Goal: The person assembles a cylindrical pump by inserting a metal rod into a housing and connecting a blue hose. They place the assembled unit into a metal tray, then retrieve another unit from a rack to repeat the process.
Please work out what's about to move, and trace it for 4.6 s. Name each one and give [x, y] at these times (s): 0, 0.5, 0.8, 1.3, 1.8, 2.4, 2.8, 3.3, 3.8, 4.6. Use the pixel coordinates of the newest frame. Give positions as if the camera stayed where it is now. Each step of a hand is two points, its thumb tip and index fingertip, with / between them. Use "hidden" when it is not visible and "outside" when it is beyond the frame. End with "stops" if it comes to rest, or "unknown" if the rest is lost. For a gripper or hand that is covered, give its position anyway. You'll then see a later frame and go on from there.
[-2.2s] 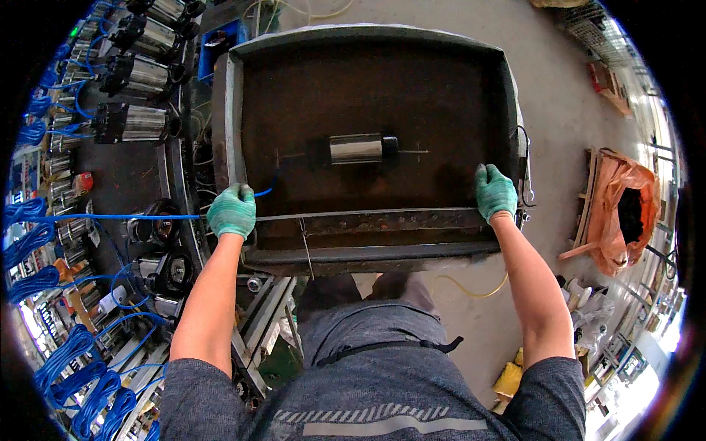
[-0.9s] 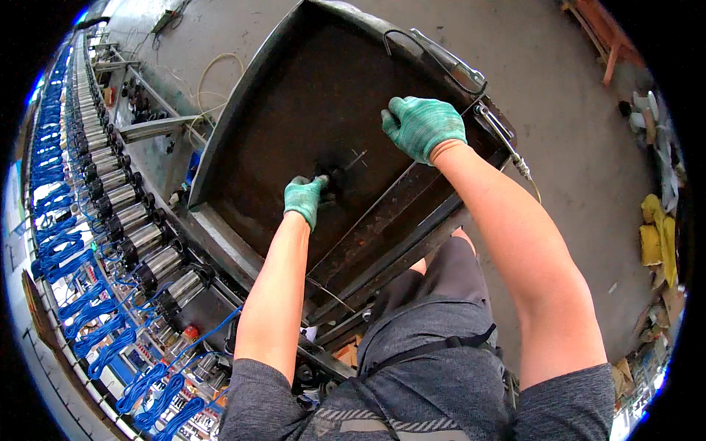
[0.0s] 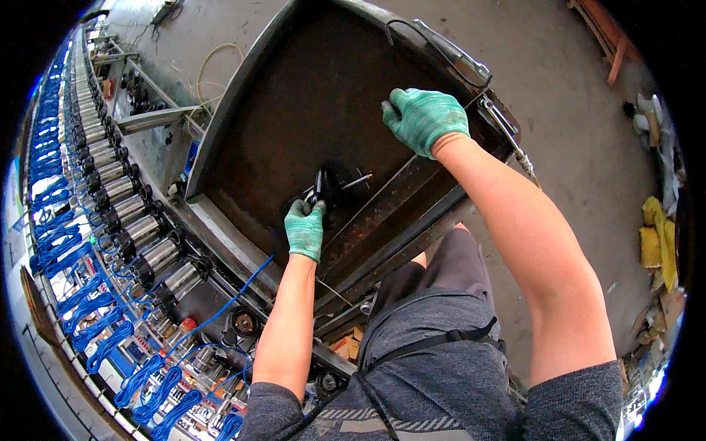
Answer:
steel pump with blue cable: [313, 196] [314, 195] [307, 197] [263, 253] [298, 292] [349, 267] [354, 261] [359, 258] stops
brass-tipped T-handle metal rod: [355, 182] [355, 181] [349, 183] [290, 262] [367, 244] [415, 211] [413, 220] hidden hidden hidden
plain T-handle metal rod: hidden hidden hidden hidden [260, 337] [311, 301] [314, 290] [328, 272] [333, 266] [329, 278]
left hand: [322, 202]/[313, 214] [322, 201]/[314, 213] [310, 204]/[302, 218] [254, 284]/[248, 304] [334, 305]/[320, 324] [387, 275]/[377, 280] [293, 311]/[291, 307] [302, 288]/[314, 288] [309, 285]/[321, 288] [306, 302]/[308, 295]
right hand: [388, 105]/[402, 107] [388, 104]/[403, 108] [389, 106]/[403, 107] [373, 119]/[380, 114] [371, 227]/[380, 235] [412, 200]/[420, 206] [395, 208]/[400, 194] [358, 245]/[356, 230] stops

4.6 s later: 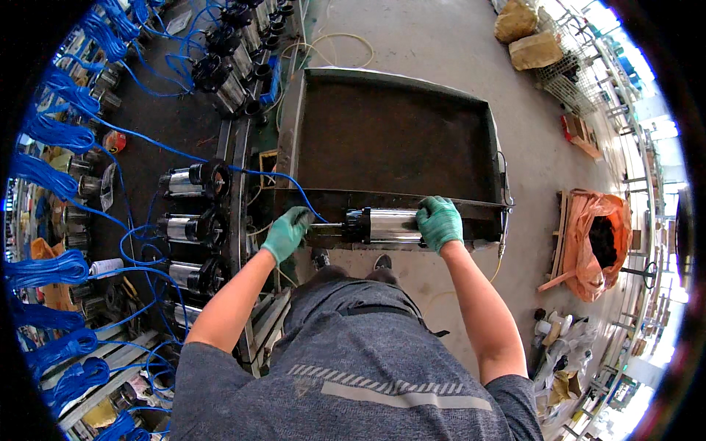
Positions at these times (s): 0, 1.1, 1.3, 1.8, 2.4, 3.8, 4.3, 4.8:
steel pump with blue cable: [390, 226] [389, 226] [389, 225] [388, 225] [388, 225] [381, 222] stops
plain T-handle metal rod: [324, 226] [323, 226] [323, 226] [304, 218] [284, 202] hidden hidden hidden
left hand: [314, 218]/[312, 218] [310, 229]/[310, 216] [308, 217]/[309, 214] [287, 217]/[292, 223] [264, 187]/[255, 189] [361, 247]/[353, 203] [361, 242]/[352, 201] [361, 241]/[352, 201]

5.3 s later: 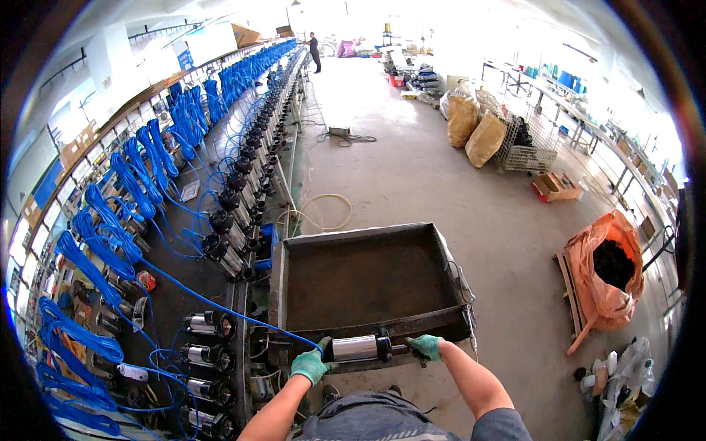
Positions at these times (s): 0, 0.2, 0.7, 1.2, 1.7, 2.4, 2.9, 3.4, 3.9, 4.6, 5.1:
steel pump with blue cable: [355, 348] [354, 349] [355, 348] [351, 349] [349, 349] [352, 350] [385, 338] [408, 333] [405, 333] [359, 347] [362, 343]
brass-tipped T-handle metal rod: [402, 348] [399, 348] [403, 347] [399, 347] [402, 343] [466, 316] hidden hidden hidden hidden hidden
left hand: [336, 367]/[327, 337] [336, 367]/[326, 337] [337, 366]/[328, 336] [331, 368]/[322, 336] [329, 368]/[321, 337] [297, 350]/[300, 356] [271, 328]/[288, 342] [314, 325]/[331, 334] [317, 327]/[332, 337] [249, 335]/[264, 343] [241, 330]/[260, 336]
right hand: [404, 342]/[408, 352] [406, 341]/[401, 344] [413, 353]/[406, 346] [401, 340]/[394, 339] [416, 347]/[415, 342] [451, 330]/[460, 326] [423, 336]/[423, 327] [428, 339]/[427, 332] [426, 339]/[427, 333] [403, 335]/[401, 327] [409, 334]/[407, 327]

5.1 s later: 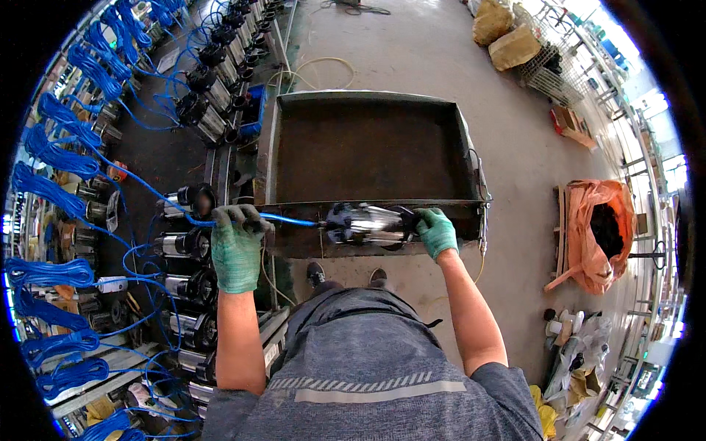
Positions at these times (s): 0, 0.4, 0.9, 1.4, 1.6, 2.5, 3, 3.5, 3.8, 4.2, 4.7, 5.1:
steel pump with blue cable: [371, 225] [413, 223] [403, 223] [315, 211] [250, 182] [188, 174] stops
large rectangular metal tank: [371, 171] [371, 171] [371, 171] [371, 171] [371, 171] [371, 171] [371, 171] [362, 173] [367, 172] [367, 159] [359, 130] [353, 106]
left hand: [219, 211]/[245, 215] [306, 193]/[329, 204] [258, 191]/[284, 198] [196, 172]/[217, 185] [148, 161]/[166, 166] [161, 181]/[163, 180] [202, 200]/[204, 196] [293, 183]/[285, 197] [288, 183]/[279, 198] [287, 162]/[277, 176] [285, 127]/[273, 136] [290, 95]/[279, 106]
right hand: [419, 220]/[417, 212] [433, 229]/[433, 223] [436, 230]/[432, 220] [386, 212]/[386, 200] [309, 174]/[318, 166] [196, 158]/[217, 151] [371, 187]/[375, 191] [428, 180]/[432, 185] [424, 179]/[429, 188] [420, 159]/[426, 168] [414, 119]/[419, 128] [412, 90]/[417, 96]

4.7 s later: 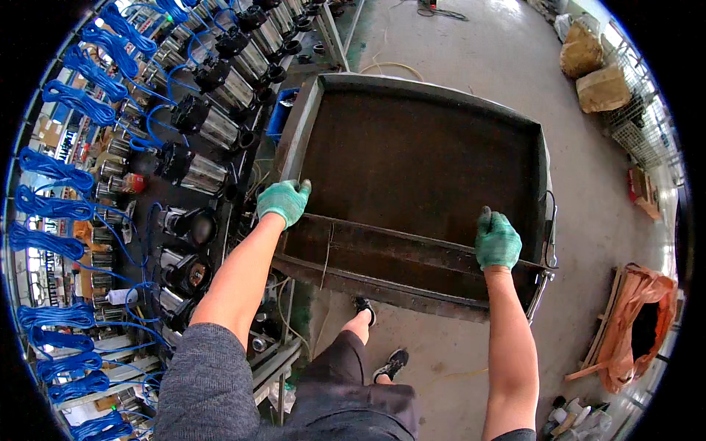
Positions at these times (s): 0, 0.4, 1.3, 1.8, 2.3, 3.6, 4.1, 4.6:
steel pump with blue cable: [193, 171] [193, 171] [193, 171] [193, 171] [193, 171] [185, 171] [241, 134] [404, 169]
large rectangular metal tank: [411, 193] [413, 155] [422, 122] [424, 122] [424, 123] [430, 123] stops
left hand: [307, 181]/[295, 187] [321, 134]/[309, 144] [336, 98]/[325, 110] [339, 103]/[330, 115] [338, 106]/[329, 117] [152, 153]/[170, 158] [164, 120]/[193, 135] [320, 142]/[333, 159]
right hand: [487, 210]/[490, 224] [496, 157]/[500, 165] [501, 116]/[505, 125] [502, 125]/[505, 139] [496, 130]/[500, 145] [464, 141]/[461, 153] [361, 162]/[360, 152] [450, 155]/[451, 145]

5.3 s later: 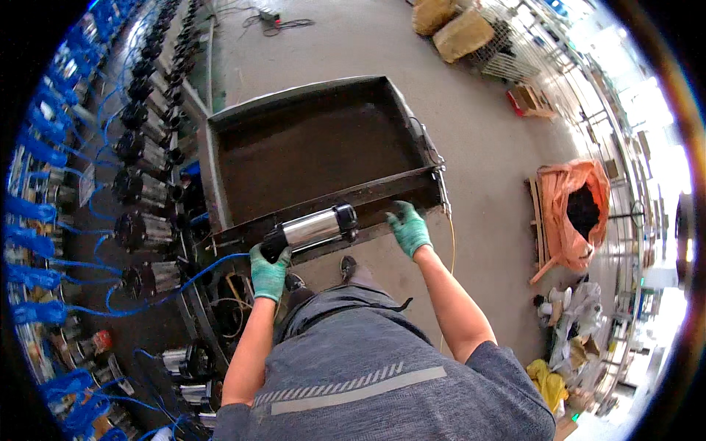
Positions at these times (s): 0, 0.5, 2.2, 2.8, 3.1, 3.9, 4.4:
brass-tipped T-handle metal rod: hidden [437, 189] [360, 221] stops
right hand: [387, 217]/[399, 202] [431, 200]/[440, 202] [365, 199]/[362, 221] [366, 211]/[365, 215] [367, 205]/[373, 221] [363, 211]/[362, 214] [364, 213]/[367, 220]

